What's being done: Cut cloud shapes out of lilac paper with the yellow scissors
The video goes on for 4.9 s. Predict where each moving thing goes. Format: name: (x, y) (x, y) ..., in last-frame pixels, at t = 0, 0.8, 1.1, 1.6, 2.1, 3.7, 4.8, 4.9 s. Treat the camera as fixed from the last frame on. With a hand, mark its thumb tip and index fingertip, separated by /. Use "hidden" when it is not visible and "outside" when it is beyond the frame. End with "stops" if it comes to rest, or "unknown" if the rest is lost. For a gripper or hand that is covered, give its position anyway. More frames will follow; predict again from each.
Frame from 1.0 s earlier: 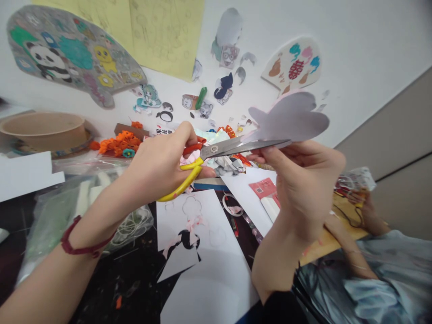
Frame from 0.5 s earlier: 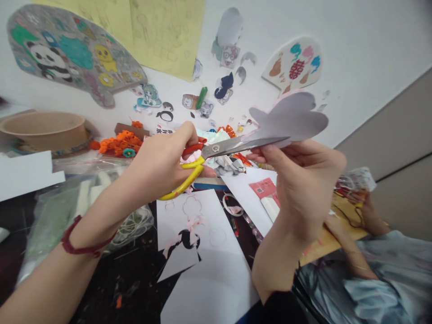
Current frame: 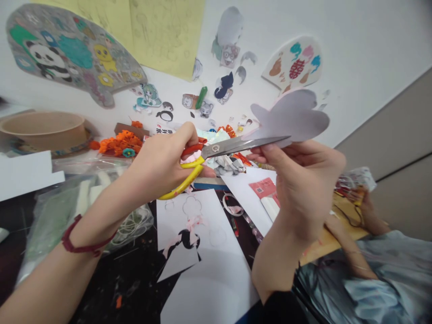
yellow and red handled scissors: (215, 149) (215, 149) (215, 149) (214, 148) (214, 148) (196, 124) (188, 113) (201, 129)
lilac paper cloud cutout: (290, 118) (292, 116) (293, 116) (295, 115) (297, 116) (284, 117) (261, 142) (281, 142)
left hand: (205, 165)/(187, 150) (205, 164)/(190, 152) (203, 165)/(188, 152) (202, 163)/(189, 148) (202, 166)/(189, 149) (207, 147)/(191, 140) (205, 137)/(177, 129) (212, 153)/(186, 132)
right hand: (260, 143)/(265, 143) (261, 142)/(266, 142) (261, 141)/(265, 143) (262, 143)/(265, 147) (261, 142)/(266, 144) (256, 142)/(257, 147) (239, 146)/(254, 160) (259, 139)/(268, 156)

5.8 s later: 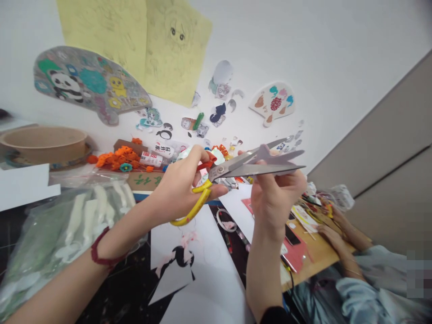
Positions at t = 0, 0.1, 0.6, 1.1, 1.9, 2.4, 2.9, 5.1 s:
yellow and red handled scissors: (220, 170) (220, 170) (218, 168) (206, 154) (198, 144) (191, 143) (199, 147) (209, 148)
lilac paper cloud cutout: (277, 160) (275, 160) (272, 158) (269, 159) (234, 170) (231, 168) (248, 162) (233, 168)
left hand: (226, 187)/(206, 167) (226, 187)/(206, 167) (226, 184)/(204, 167) (214, 170)/(199, 163) (226, 172)/(194, 157) (218, 169)/(187, 153) (207, 165)/(187, 154) (225, 176)/(191, 150)
right hand: (253, 162)/(258, 161) (252, 163)/(256, 160) (247, 162)/(253, 162) (249, 159)/(250, 163) (214, 174)/(225, 171) (216, 172)/(225, 177) (231, 164)/(235, 168) (233, 162)/(237, 164)

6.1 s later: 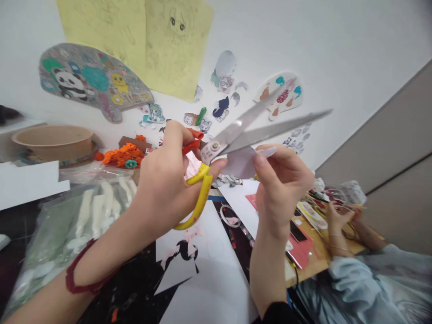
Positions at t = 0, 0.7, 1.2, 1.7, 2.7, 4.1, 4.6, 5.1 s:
yellow and red handled scissors: (215, 148) (205, 150) (203, 147) (211, 154) (225, 165) (229, 168) stops
lilac paper cloud cutout: (244, 162) (245, 169) (249, 166) (277, 158) (287, 157) (294, 159) stops
left hand: (226, 167)/(196, 150) (230, 177)/(205, 155) (234, 171)/(201, 155) unknown
right hand: (255, 155)/(258, 156) (223, 169)/(230, 165) (228, 163)/(235, 171) (251, 158)/(254, 164) (256, 158)/(259, 165) (259, 161)/(269, 163) (264, 163)/(271, 171) (261, 166)/(277, 164)

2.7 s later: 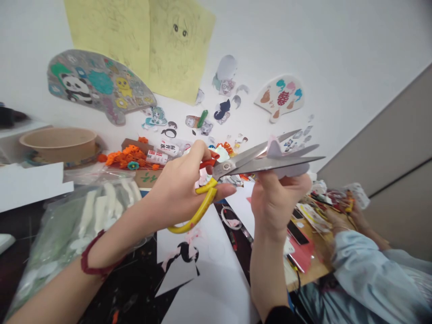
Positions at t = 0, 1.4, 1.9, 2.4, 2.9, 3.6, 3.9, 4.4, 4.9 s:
lilac paper cloud cutout: (286, 159) (292, 162) stops
left hand: (233, 188)/(207, 167) (232, 188)/(208, 175) (231, 186)/(208, 175) (225, 189)/(207, 168) stops
right hand: (256, 160)/(259, 167) (258, 163)/(269, 165) (263, 166)/(270, 173) (261, 168)/(276, 166) (261, 165)/(273, 167) (261, 167)/(273, 169) (263, 166)/(270, 173) (263, 167)/(271, 174) (267, 165)/(280, 164)

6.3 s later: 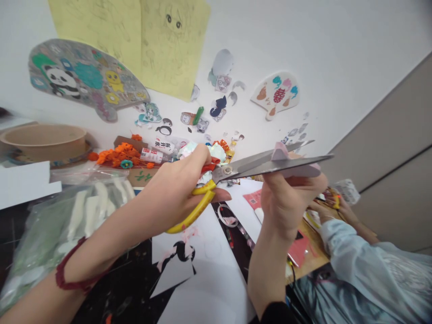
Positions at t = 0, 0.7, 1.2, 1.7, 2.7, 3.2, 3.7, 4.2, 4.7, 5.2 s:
yellow and red handled scissors: (227, 170) (227, 169) (198, 135) (197, 140) (191, 138) (183, 127) (197, 158) (204, 158) (207, 160) (208, 160)
lilac paper cloud cutout: (292, 162) (291, 162) (260, 164) (243, 164) (228, 148) (239, 136) (286, 128) (268, 133) (273, 132) (275, 134)
left hand: (223, 188)/(203, 176) (218, 190)/(202, 175) (221, 158)/(195, 150) (218, 167)/(197, 144) (220, 164)/(186, 150) (218, 153)/(180, 145) (196, 178)/(178, 161) (201, 182)/(180, 160) (209, 183)/(184, 160) (214, 187)/(183, 161)
right hand: (262, 161)/(270, 170) (263, 161)/(268, 174) (237, 169)/(244, 181) unknown

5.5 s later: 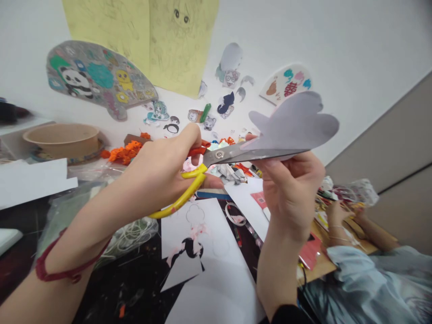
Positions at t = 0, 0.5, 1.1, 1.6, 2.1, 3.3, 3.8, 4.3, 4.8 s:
yellow and red handled scissors: (219, 155) (219, 155) (220, 155) (219, 155) (220, 155) (220, 156) (221, 156) (200, 126) (197, 126)
lilac paper cloud cutout: (295, 126) (296, 125) (296, 125) (297, 126) (297, 125) (299, 125) (299, 126) (276, 131) (237, 139)
left hand: (226, 182)/(195, 158) (226, 181)/(195, 157) (224, 179)/(196, 158) (221, 174)/(195, 156) (217, 174)/(195, 156) (220, 178)/(195, 159) (222, 177)/(195, 157) (205, 150)/(194, 145) (224, 159)/(194, 141)
right hand: (259, 157)/(267, 153) (260, 157)/(268, 152) (260, 158)/(269, 153) (260, 159)/(270, 153) (260, 159)/(270, 155) (261, 159)/(270, 155) (262, 158)/(272, 153) (257, 159)/(262, 150) (229, 169)/(230, 153)

